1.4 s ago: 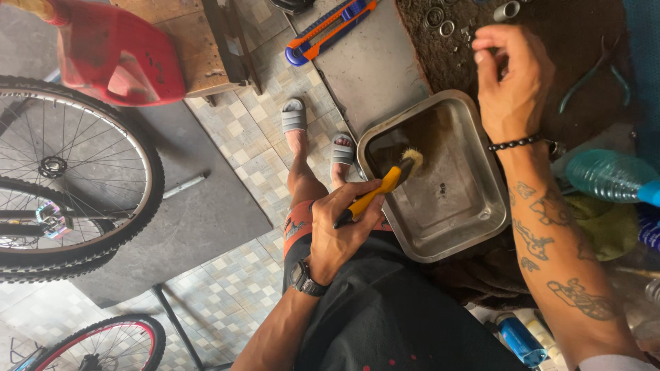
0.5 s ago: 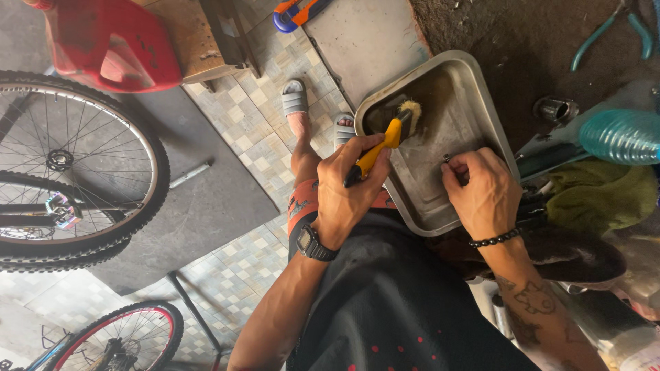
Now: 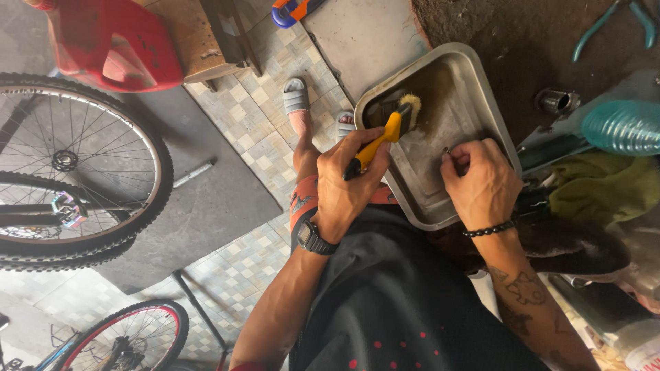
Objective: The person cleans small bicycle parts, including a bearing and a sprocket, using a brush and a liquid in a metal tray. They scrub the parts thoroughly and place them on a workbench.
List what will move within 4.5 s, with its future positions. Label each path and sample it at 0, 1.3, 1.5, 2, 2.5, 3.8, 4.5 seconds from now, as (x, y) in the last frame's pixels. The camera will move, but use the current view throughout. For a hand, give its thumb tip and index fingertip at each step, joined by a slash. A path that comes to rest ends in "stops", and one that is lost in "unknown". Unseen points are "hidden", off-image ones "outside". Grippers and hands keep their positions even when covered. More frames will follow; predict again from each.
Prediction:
yellow-handled brush: (388, 134) (448, 142) (445, 145) (445, 142) (444, 144) (436, 150) (425, 144)
tiny metal hub part: (447, 151) (480, 142) (477, 148) (492, 151) (488, 146) (481, 140) (482, 142)
left hand: (388, 145)/(380, 128) (435, 152)/(438, 137) (435, 155)/(437, 136) (435, 151)/(436, 135) (435, 157)/(437, 140) (425, 159)/(425, 142) (419, 156)/(418, 139)
right hand: (446, 157)/(457, 159) (478, 138)/(485, 134) (476, 143)/(485, 137) (480, 153)/(489, 142) (475, 148)/(496, 143) (468, 142)/(496, 152) (472, 140)/(484, 130)

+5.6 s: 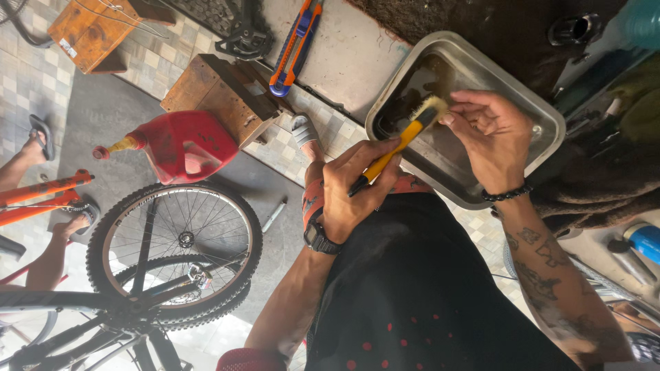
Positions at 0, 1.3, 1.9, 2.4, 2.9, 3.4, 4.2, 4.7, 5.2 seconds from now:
yellow-handled brush: (402, 139) (388, 137) (378, 138) (372, 143) (370, 144) (373, 139) (378, 139) (370, 162) (382, 173)
tiny metal hub part: (442, 115) (448, 113) (444, 109) outside (412, 1) hidden hidden hidden hidden
tiny metal hub part: hidden hidden hidden hidden (433, 122) (433, 122) (441, 155) (409, 143) (414, 148)
left hand: (401, 158)/(399, 138) (388, 149)/(382, 133) (377, 154)/(372, 135) (370, 157)/(369, 142) (371, 158)/(367, 143) (373, 152)/(368, 135) (382, 150)/(374, 132) (368, 175)/(363, 155) (381, 189)/(373, 172)
right hand: (445, 118)/(453, 96) (452, 113)/(449, 110) (445, 110)/(450, 93) outside (421, 4)/outside (453, 15)/(451, 5) (463, 150)/(466, 144) (428, 134)/(441, 114) (429, 135)/(443, 113)

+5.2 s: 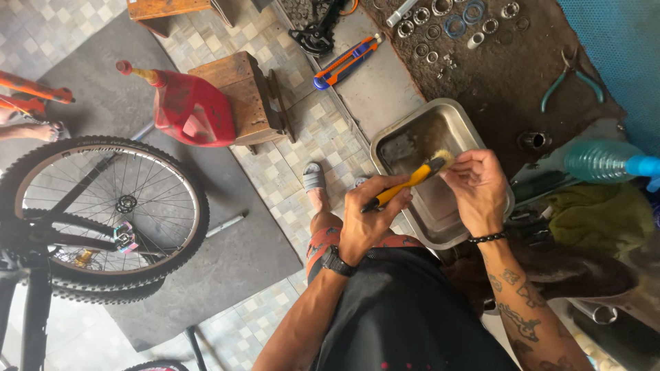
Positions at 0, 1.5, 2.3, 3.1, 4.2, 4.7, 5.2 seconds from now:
yellow-handled brush: (412, 179) (398, 184) (404, 188) (411, 187) (391, 183) (387, 189) (385, 195)
tiny metal hub part: (442, 170) (447, 169) (444, 160) (446, 171) (429, 170) (439, 150) (432, 72)
left hand: (407, 193)/(404, 176) (399, 196)/(395, 179) (403, 199)/(399, 183) (406, 200)/(401, 183) (390, 200)/(385, 181) (386, 202)/(383, 185) (384, 208)/(379, 193)
right hand: (443, 172)/(460, 157) (453, 169)/(450, 159) (451, 158)/(447, 154) (447, 168)/(449, 153) (437, 169)/(439, 159) (444, 144)/(447, 137) (443, 72)/(442, 69)

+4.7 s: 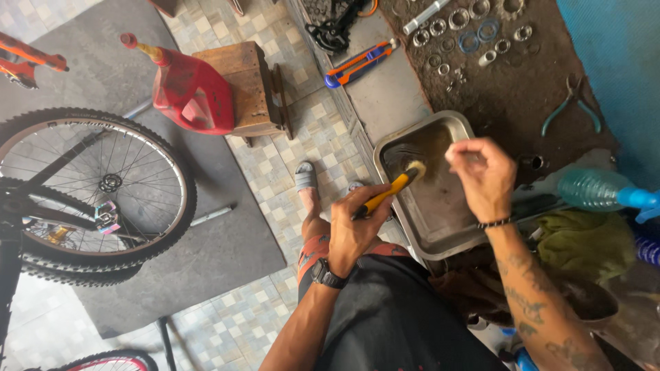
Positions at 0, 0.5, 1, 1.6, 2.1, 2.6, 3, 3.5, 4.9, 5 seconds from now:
yellow-handled brush: (394, 187) (391, 194) (404, 161) (403, 166) (406, 176) (410, 173) (408, 182) (401, 177) (415, 172) (424, 174)
tiny metal hub part: (449, 154) (449, 81) hidden hidden hidden hidden hidden hidden hidden hidden
tiny metal hub part: hidden hidden hidden (442, 186) (435, 170) (435, 166) (437, 170) hidden hidden hidden
left hand: (392, 199)/(390, 182) (389, 206)/(385, 191) (403, 175)/(399, 159) (408, 171)/(400, 159) (402, 180)/(406, 172) (406, 181)/(406, 171) (401, 188)/(401, 176) (394, 187)/(397, 179) (419, 187)/(419, 178) (421, 187)/(420, 176)
right hand: (450, 152)/(454, 145) (455, 84)/(454, 81) (445, 180)/(450, 169) (444, 191)/(447, 183) (441, 171)/(446, 162) (435, 171)/(444, 156) (440, 172)/(447, 157) (439, 159)/(446, 151) (400, 155)/(405, 140) (383, 140)/(382, 125)

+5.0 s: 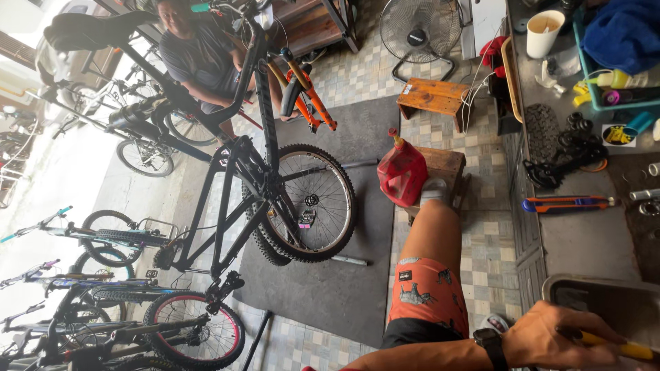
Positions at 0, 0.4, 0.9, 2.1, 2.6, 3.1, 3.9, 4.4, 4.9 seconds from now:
yellow-handled brush: (614, 347) (612, 325) (614, 324) (580, 313) (598, 308) (593, 325) (630, 342) (616, 322) (631, 336)
black cylindrical freehub body: outside outside outside outside outside outside outside (658, 361) outside
tiny metal hub part: hidden outside (649, 355) outside hidden hidden hidden hidden hidden
left hand: (605, 356)/(606, 346) (600, 334)/(608, 323) (608, 323)/(613, 319) (575, 311)/(580, 309) (593, 315)/(598, 302) (600, 335)/(601, 317) (623, 351)/(634, 338) (619, 331)/(619, 315) (652, 353)/(655, 337)
right hand: (578, 286)/(586, 274) (659, 368)/outside outside/(656, 355) outside outside outside outside (641, 368)/outside (635, 366)/outside

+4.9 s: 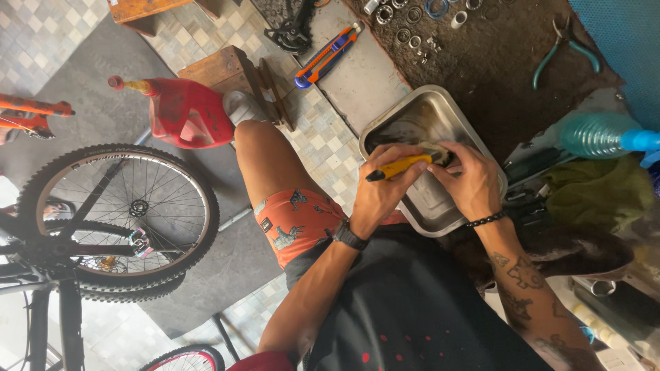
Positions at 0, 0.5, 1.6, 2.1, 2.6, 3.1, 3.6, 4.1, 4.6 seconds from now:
yellow-handled brush: (406, 164) (400, 157) (413, 158) (411, 157) (402, 157) (413, 164) (420, 167) (403, 159) (406, 163)
left hand: (423, 166)/(418, 149) (419, 157)/(417, 143) (424, 157)/(427, 143) (425, 159)/(427, 143) (411, 155)/(415, 140) (420, 174)/(435, 151) (424, 175)/(436, 152) (410, 162)/(410, 137) (418, 169)/(420, 148)

